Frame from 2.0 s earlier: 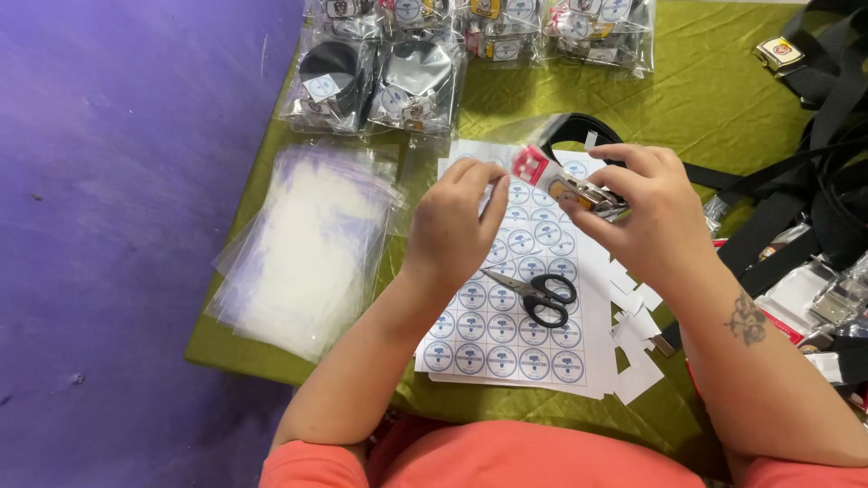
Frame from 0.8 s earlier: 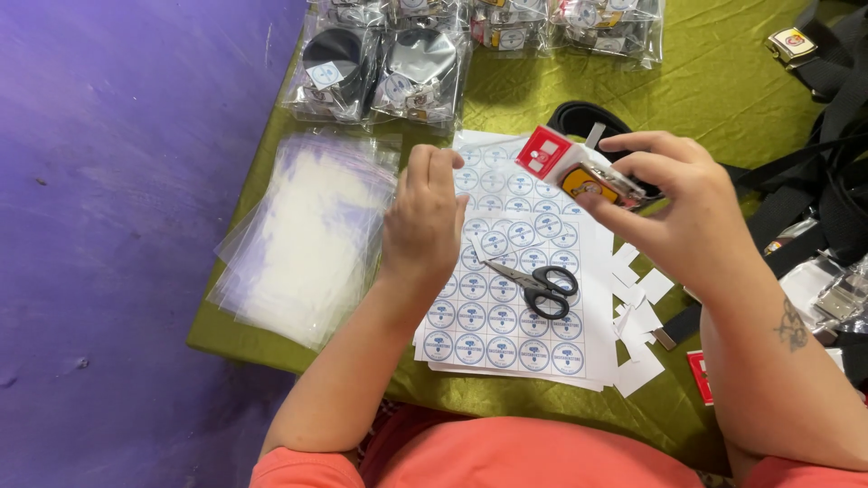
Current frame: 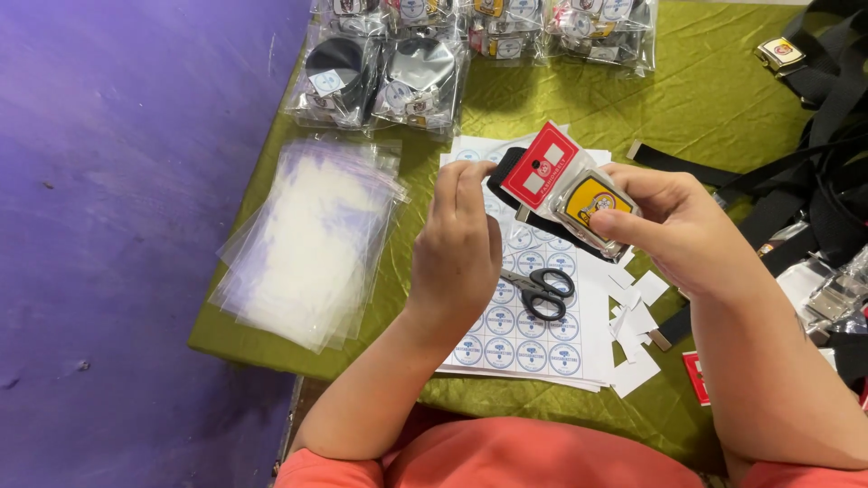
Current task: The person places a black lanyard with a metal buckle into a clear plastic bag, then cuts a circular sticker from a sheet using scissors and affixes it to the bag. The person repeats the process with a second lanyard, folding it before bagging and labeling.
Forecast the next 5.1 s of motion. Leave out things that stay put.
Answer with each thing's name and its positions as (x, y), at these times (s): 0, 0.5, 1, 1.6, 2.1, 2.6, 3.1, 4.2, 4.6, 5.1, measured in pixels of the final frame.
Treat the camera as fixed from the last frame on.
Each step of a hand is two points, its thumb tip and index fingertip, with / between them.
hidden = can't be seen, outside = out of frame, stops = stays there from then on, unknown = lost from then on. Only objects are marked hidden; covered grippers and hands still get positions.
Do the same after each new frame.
coiled black lanyard with buckle and red tag: (563, 192) (603, 171) (542, 199) (551, 217) (555, 204) (532, 189) (546, 199) (527, 176) (519, 175) (503, 181)
clear plastic bag: (488, 174) (473, 149) (497, 149) (483, 165) (485, 149) (489, 147) (490, 151) (503, 156) (486, 152) (472, 164)
left hand: (482, 215)/(490, 165) (470, 213)/(491, 165) (486, 218)/(478, 156) (493, 215)/(513, 163) (511, 225)/(538, 179) (523, 225)/(545, 182) (505, 218)/(513, 166) (560, 253)/(594, 223) (430, 179)/(484, 162) (423, 188)/(448, 164)
right hand: (593, 219)/(575, 208) (653, 203)/(625, 171) (581, 220)/(557, 208) (548, 227)/(566, 235) (562, 195)/(569, 213) (538, 205)/(544, 209) (544, 215)/(564, 219) (571, 192)/(554, 200) (561, 174)/(535, 181) (511, 226)/(519, 197)

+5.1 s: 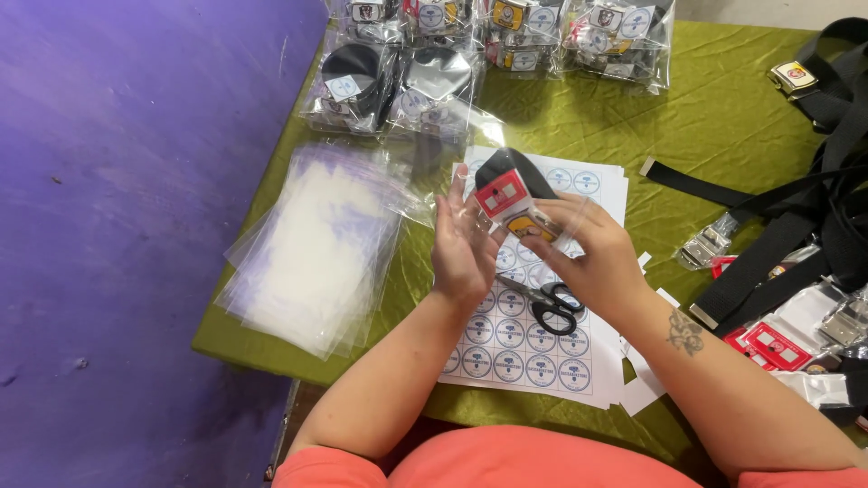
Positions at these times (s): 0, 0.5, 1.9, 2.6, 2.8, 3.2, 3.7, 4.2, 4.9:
coiled black lanyard with buckle and red tag: (519, 195) (522, 190) (507, 189) (499, 181) (503, 182) (530, 184) (538, 191) (526, 202) (524, 173)
clear plastic bag: (488, 176) (513, 185) (519, 199) (522, 195) (528, 195) (570, 194) (581, 204) (583, 212) (573, 199)
left hand: (437, 199)/(461, 175) (518, 211)/(526, 200) (470, 197)/(508, 183) (484, 198)/(499, 178) (504, 211)/(515, 192) (512, 198)/(502, 189) (489, 203)/(484, 185) (504, 208)/(496, 178) (463, 195)/(457, 188)
right hand: (526, 241)/(536, 212) (526, 236)/(533, 211) (518, 240)/(512, 220) (534, 229)/(534, 191) (545, 218)/(537, 187) (556, 215)/(557, 172) (570, 210)/(573, 192) (582, 213)/(575, 194) (621, 179)/(604, 171)

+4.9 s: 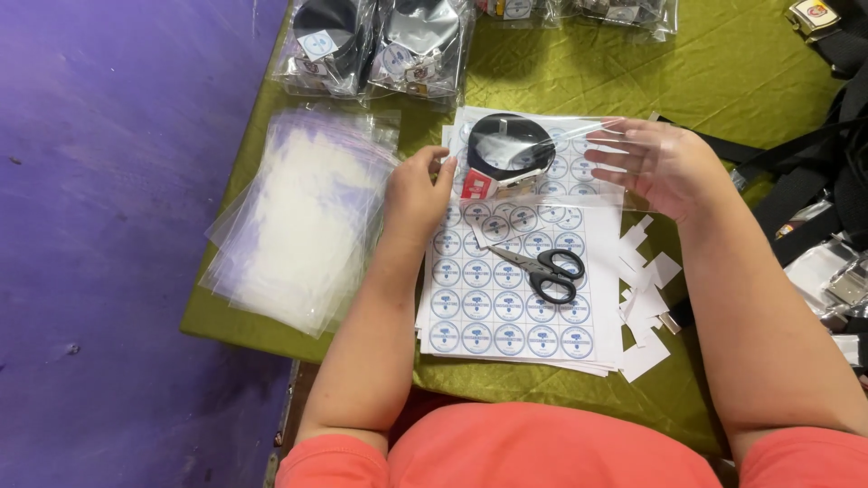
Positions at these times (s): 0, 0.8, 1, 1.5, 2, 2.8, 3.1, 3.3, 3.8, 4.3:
clear plastic bag: (570, 160) (579, 132) stops
black-handled scissors: (542, 268) (542, 268) (542, 268) (545, 268) (655, 194) (628, 223) (592, 250) (575, 271) stops
short strip of round stickers: (505, 224) (505, 224) (505, 224) (505, 224) (536, 207) (559, 250) (531, 194) (529, 194) (533, 208) (538, 213)
single round blue logo sticker: hidden hidden hidden hidden hidden (587, 253) (559, 181) (559, 179) (567, 198) (573, 204)
left hand: (452, 160)/(447, 153) (471, 175)/(466, 178) (512, 216)/(495, 199) (514, 235)/(506, 207) (529, 200)/(524, 203) (571, 246)/(565, 243) (532, 185)/(531, 193) (531, 187)/(526, 200) (537, 203)/(530, 214) (542, 210)/(537, 217)
right hand: (621, 136)/(603, 128) (721, 89)/(751, 59) (657, 101)/(654, 98) (568, 285)/(567, 263) (635, 228)/(624, 213) (598, 252)/(609, 235) (572, 280)/(576, 276) (561, 303)/(564, 298) (584, 292)/(560, 292) (578, 291)/(558, 290)

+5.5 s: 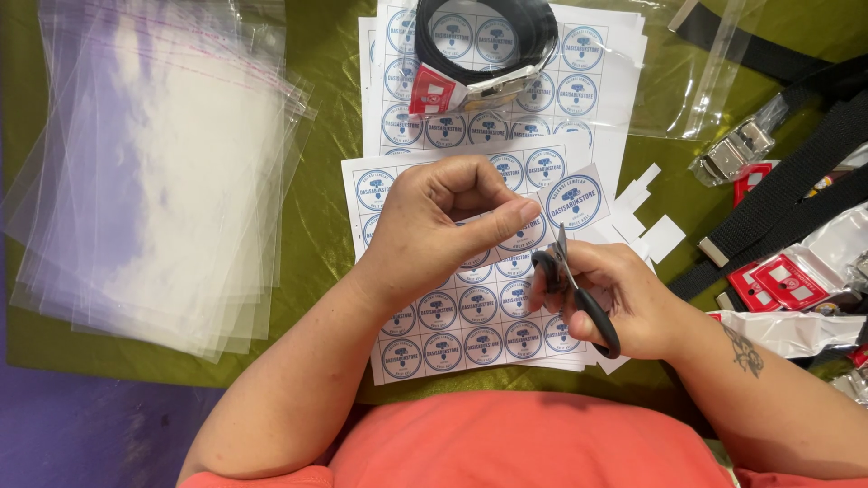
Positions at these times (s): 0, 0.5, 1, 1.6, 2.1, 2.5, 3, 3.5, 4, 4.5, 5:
black-handled scissors: (568, 282) (568, 281) (565, 273) (561, 266) stops
left hand: (526, 211)/(517, 214) (525, 210)/(517, 214) (526, 205)/(519, 207) (523, 206)/(515, 206) (524, 205)/(514, 208) (522, 204)/(514, 208) (517, 203)/(512, 206) (515, 198)/(512, 198) (516, 196)/(514, 197) (524, 201)/(523, 202) (530, 207)/(527, 207)
right hand: (565, 331)/(533, 293) (564, 330)/(533, 291) (553, 321)/(541, 291) (546, 310)/(545, 291) (541, 309)/(546, 294) (542, 305)/(553, 296) stops

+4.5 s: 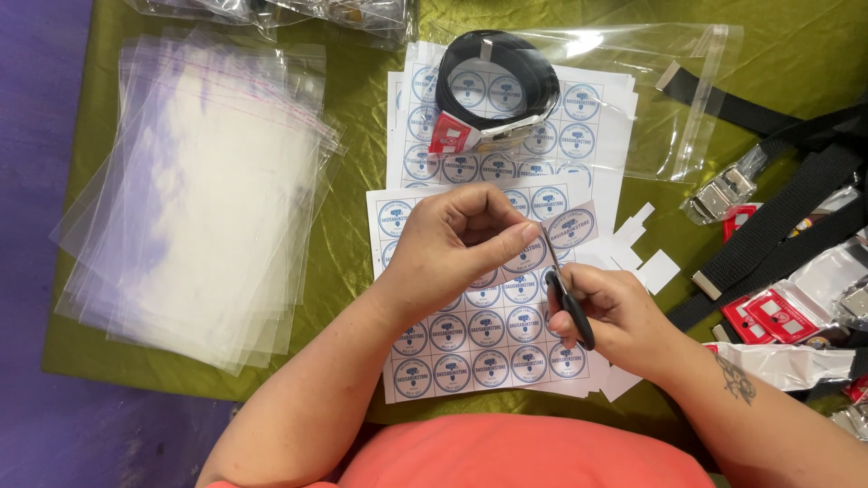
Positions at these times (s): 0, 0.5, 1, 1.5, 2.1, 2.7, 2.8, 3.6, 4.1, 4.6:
black-handled scissors: (562, 286) (562, 286) (560, 285) (559, 285) (561, 275) (545, 274) stops
short strip of round stickers: (523, 255) (525, 258) (523, 259) (523, 258) (507, 241) (514, 263) (520, 274) (506, 290) stops
single round blue logo sticker: (571, 228) (573, 231) (568, 230) (571, 234) (556, 201) (570, 262) (570, 275) (651, 109) (556, 133) (511, 143)
left hand: (529, 229)/(528, 230) (534, 234)/(532, 235) (535, 240)/(535, 211) (531, 247)/(568, 230) (513, 230)/(542, 191) (527, 262)/(562, 239) (530, 280)/(565, 255) (449, 163)/(423, 97) (461, 166)/(436, 91) (471, 173)/(454, 93)
right hand: (544, 323)/(556, 318) (546, 322)/(556, 317) (545, 318)/(562, 319) (544, 318)/(565, 322) (545, 311)/(559, 305) (580, 270)/(591, 219) (581, 271)/(590, 227) (672, 109)/(668, 101) (580, 130)/(571, 120) (537, 143)/(535, 129)

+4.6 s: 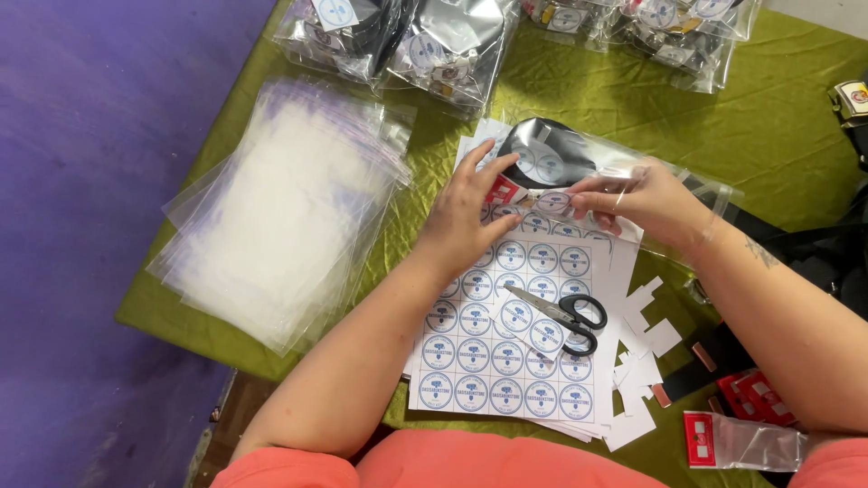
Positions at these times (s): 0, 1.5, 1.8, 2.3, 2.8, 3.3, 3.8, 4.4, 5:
coiled black lanyard with buckle and red tag: (545, 163) (542, 166) (543, 167) (540, 167) (550, 173) (547, 174) (550, 175) (550, 174) (547, 191)
clear plastic bag: (610, 187) (606, 197) (607, 198) (611, 197) (623, 206) (612, 210) stops
single round blue logo sticker: (553, 203) (524, 204) (519, 203) (518, 213) stops
left hand: (518, 220)/(518, 157) (518, 221)/(523, 163) (519, 221)/(523, 162) (509, 217)/(521, 161) (509, 221)/(528, 169) (511, 222)/(526, 168) (506, 216)/(528, 170) (504, 219)/(526, 165) (486, 187)/(488, 158)
right hand: (576, 206)/(575, 196) (542, 211)/(546, 195) (539, 210)/(552, 199) (552, 211)/(551, 179) (572, 224)/(562, 197) (582, 229)/(539, 223) (579, 219)/(538, 216) (615, 245)/(557, 218) (739, 281)/(740, 272)

